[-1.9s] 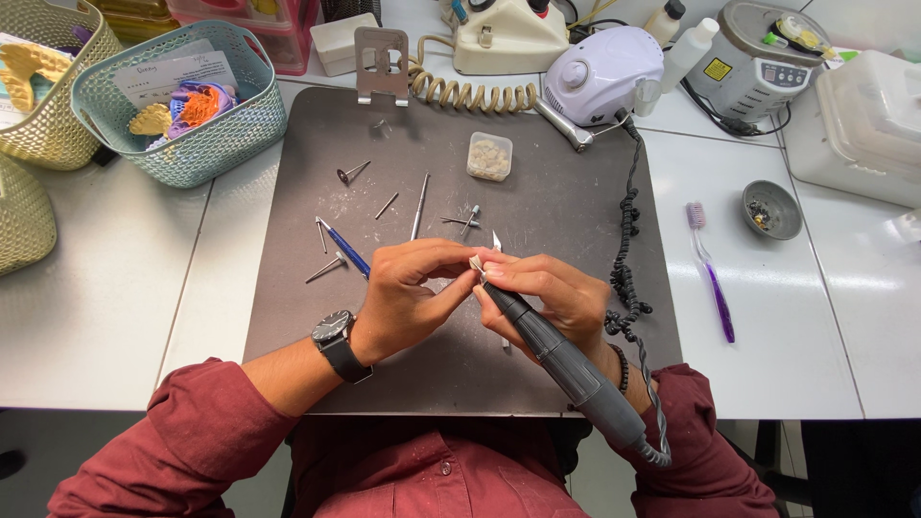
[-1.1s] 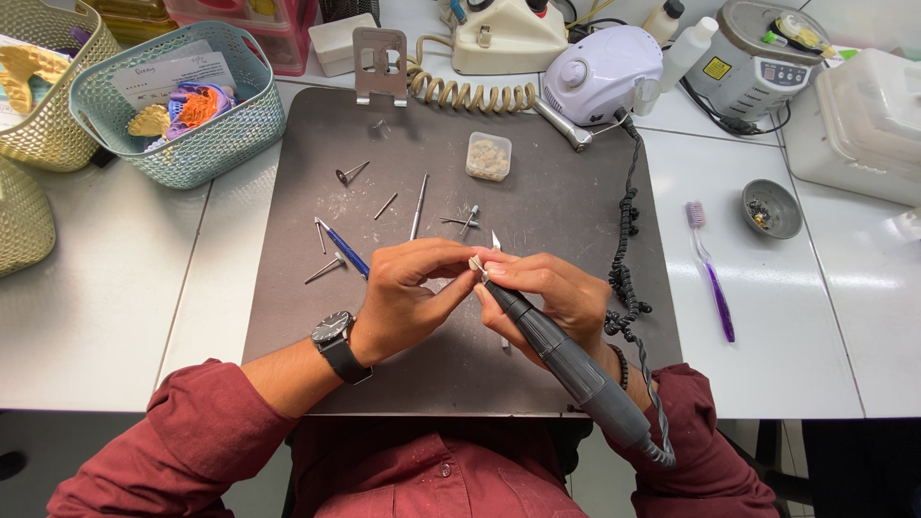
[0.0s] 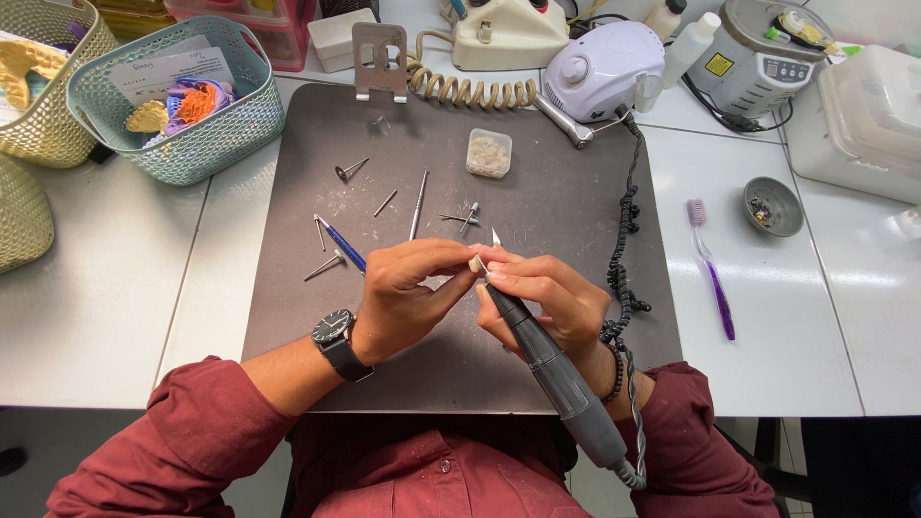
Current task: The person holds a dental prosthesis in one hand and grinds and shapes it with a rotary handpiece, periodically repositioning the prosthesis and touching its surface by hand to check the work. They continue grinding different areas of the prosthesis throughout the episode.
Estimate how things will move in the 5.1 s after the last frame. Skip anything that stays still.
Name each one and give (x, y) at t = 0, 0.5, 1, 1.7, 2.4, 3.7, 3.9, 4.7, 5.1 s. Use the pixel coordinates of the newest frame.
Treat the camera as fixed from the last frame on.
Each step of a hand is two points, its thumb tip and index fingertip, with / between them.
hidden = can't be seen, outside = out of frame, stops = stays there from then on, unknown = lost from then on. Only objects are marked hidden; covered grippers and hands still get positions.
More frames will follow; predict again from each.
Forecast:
black rotary handpiece: (558, 377) (560, 374) (562, 372) (574, 358) (578, 355) (617, 323) (608, 326) (562, 375) (564, 374)
right hand: (479, 288)/(496, 274) (476, 289)/(490, 271) (476, 288)/(491, 270) (478, 291)/(495, 265) (480, 290)/(496, 266) (514, 272)/(526, 256) (507, 274)/(520, 254) (476, 288)/(491, 271) (478, 288)/(493, 270)

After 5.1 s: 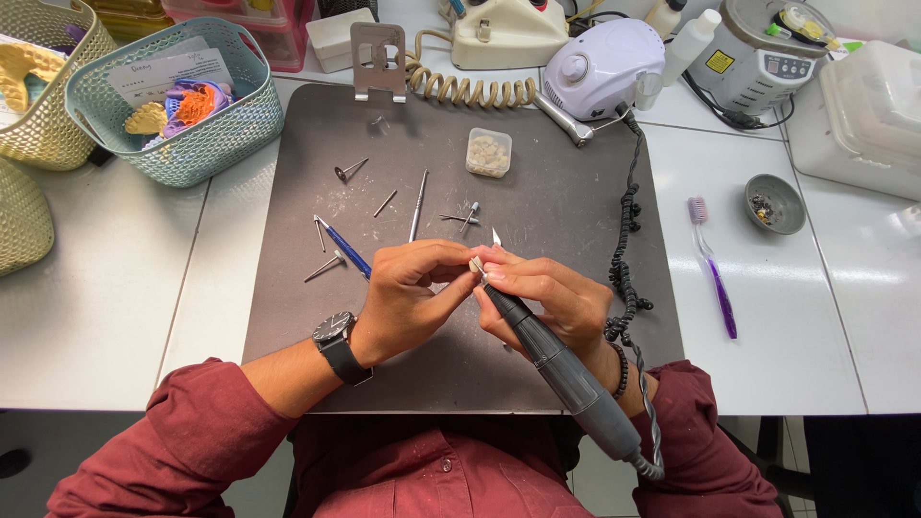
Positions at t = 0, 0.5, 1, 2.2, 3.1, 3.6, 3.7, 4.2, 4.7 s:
black rotary handpiece: (566, 374) (571, 368) (582, 366) (562, 369) (575, 357) stops

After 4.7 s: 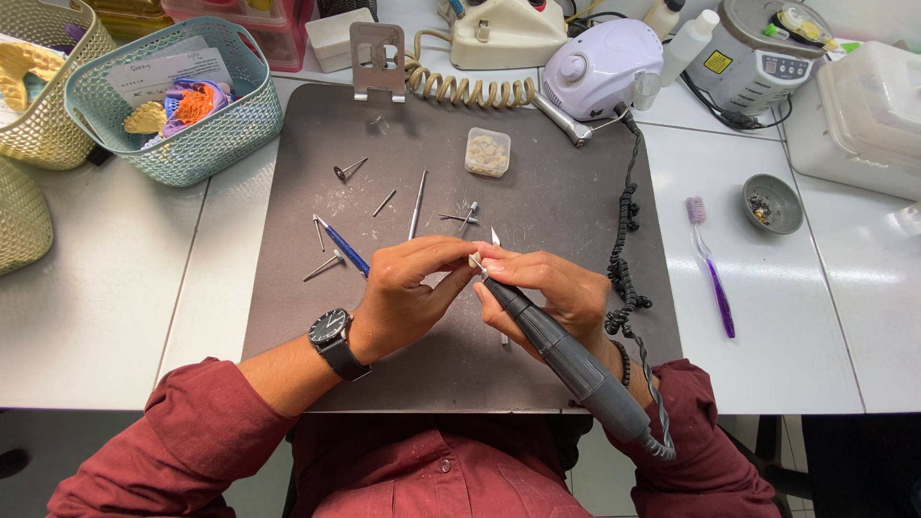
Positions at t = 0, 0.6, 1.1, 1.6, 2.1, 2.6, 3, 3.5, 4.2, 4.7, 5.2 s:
black rotary handpiece: (570, 360) (575, 354) (610, 324) (563, 376) (553, 376) (558, 375) (558, 374) (585, 357) (555, 373) (568, 361) (568, 360)
right hand: (477, 289)/(494, 264) (481, 289)/(493, 263) (515, 268)/(527, 246) (482, 288)/(498, 274) (474, 289)/(490, 271) (476, 285)/(492, 268) (474, 286)/(491, 268) (489, 279)/(507, 263) (476, 284)/(494, 268) stops

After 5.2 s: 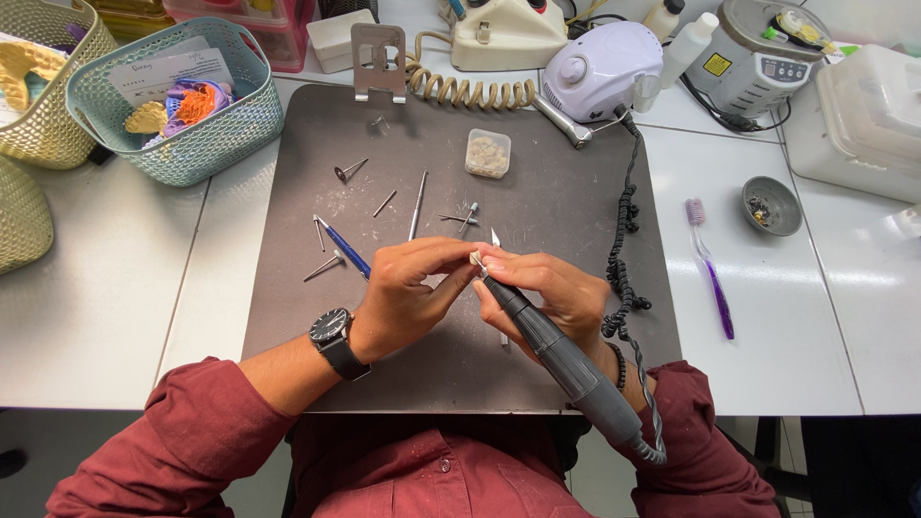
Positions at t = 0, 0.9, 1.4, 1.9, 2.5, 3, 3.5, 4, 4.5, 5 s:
small ivory dental bridge: (476, 259) (476, 261) (477, 246) (476, 272) (476, 279) (477, 278) (483, 269) (476, 261) stops
black rotary handpiece: (566, 361) (564, 365) (621, 323) (568, 375) (564, 394) (572, 393) (605, 353) (620, 315) (614, 325) (616, 324)
left hand: (476, 267)/(482, 246) (476, 270)/(484, 250) (469, 256)/(486, 245) (475, 276)/(477, 262) (475, 280)/(479, 262) (479, 276)/(480, 260) (479, 276)/(471, 263) (461, 264)/(471, 254) stops
right hand: (477, 289)/(492, 264) (478, 289)/(495, 266) (526, 266)/(538, 250) (481, 294)/(500, 276) (479, 303)/(499, 290) (488, 301)/(508, 288) (511, 287)/(525, 272) (508, 283)/(513, 269) (499, 285)/(510, 272) (500, 283)/(511, 270)

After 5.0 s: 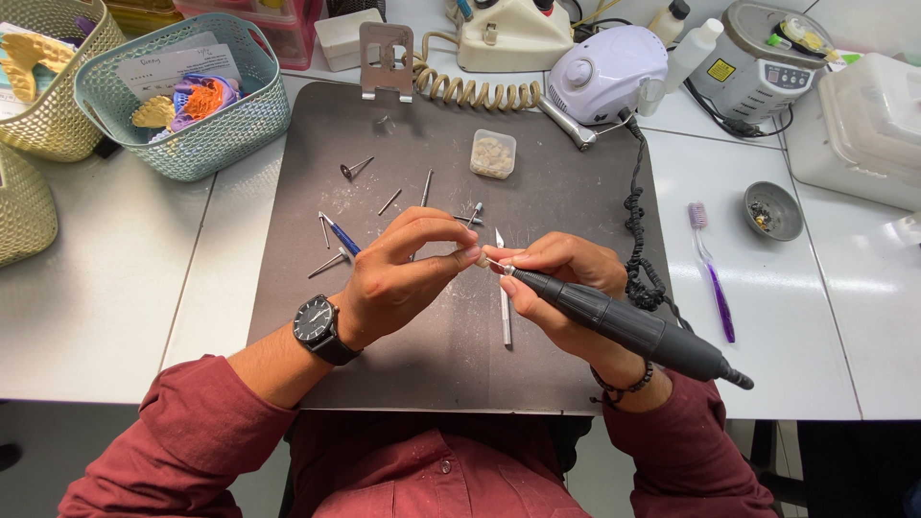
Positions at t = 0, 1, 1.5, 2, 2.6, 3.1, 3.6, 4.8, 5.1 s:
small ivory dental bridge: (482, 260) (482, 259) (483, 261) (482, 263) (482, 263) (482, 263) (482, 264) (483, 251) (479, 241)
black rotary handpiece: (622, 324) (620, 325) (620, 324) (620, 327) (622, 324) (621, 326) (621, 327) (593, 306) (600, 289)
left hand: (467, 264)/(479, 252) (468, 265)/(478, 255) (469, 267)/(478, 258) (470, 266)/(480, 256) (469, 266)/(479, 256) (470, 266)/(479, 257) (471, 267)/(480, 257) (473, 266)/(483, 253) (477, 258)/(483, 220)
right hand: (506, 282)/(517, 270) (503, 286)/(514, 273) (505, 289)/(515, 275) (505, 289)/(516, 275) (505, 292)/(513, 275) (503, 293)/(512, 276) (503, 293)/(513, 276) (501, 257)/(509, 221) (509, 249)/(516, 213)

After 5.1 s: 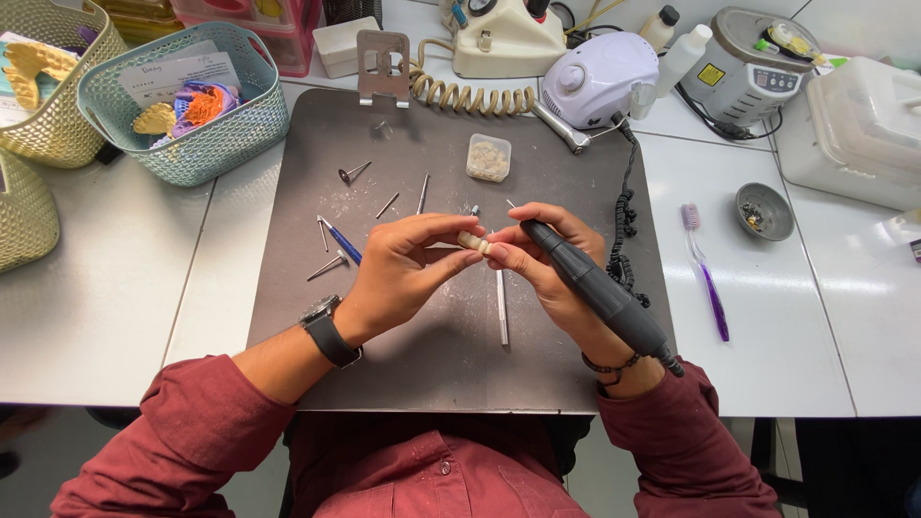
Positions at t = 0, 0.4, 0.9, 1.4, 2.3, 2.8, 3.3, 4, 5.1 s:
small ivory dental bridge: (475, 242) (476, 241) (473, 238) (474, 239) (473, 241) (473, 238) (472, 235) (476, 266) (485, 253)
black rotary handpiece: (594, 288) (594, 291) (628, 277) (616, 295) (614, 295) (615, 293) (614, 287) (578, 312) (591, 313)
left hand: (473, 258)/(478, 221) (463, 247)/(474, 222) (462, 242)/(474, 216) (465, 246)/(478, 218) (463, 247)/(477, 221) (464, 246)/(476, 217) (463, 244)/(475, 215) (468, 245)/(482, 246) (464, 263)/(473, 251)
right hand: (504, 249)/(511, 213) (501, 250)/(512, 213) (523, 253)/(525, 239) (503, 262)/(511, 251) (502, 267)/(511, 253) (505, 264)/(514, 250) (503, 273)/(507, 258) (490, 271)/(503, 231) (505, 261)/(526, 221)

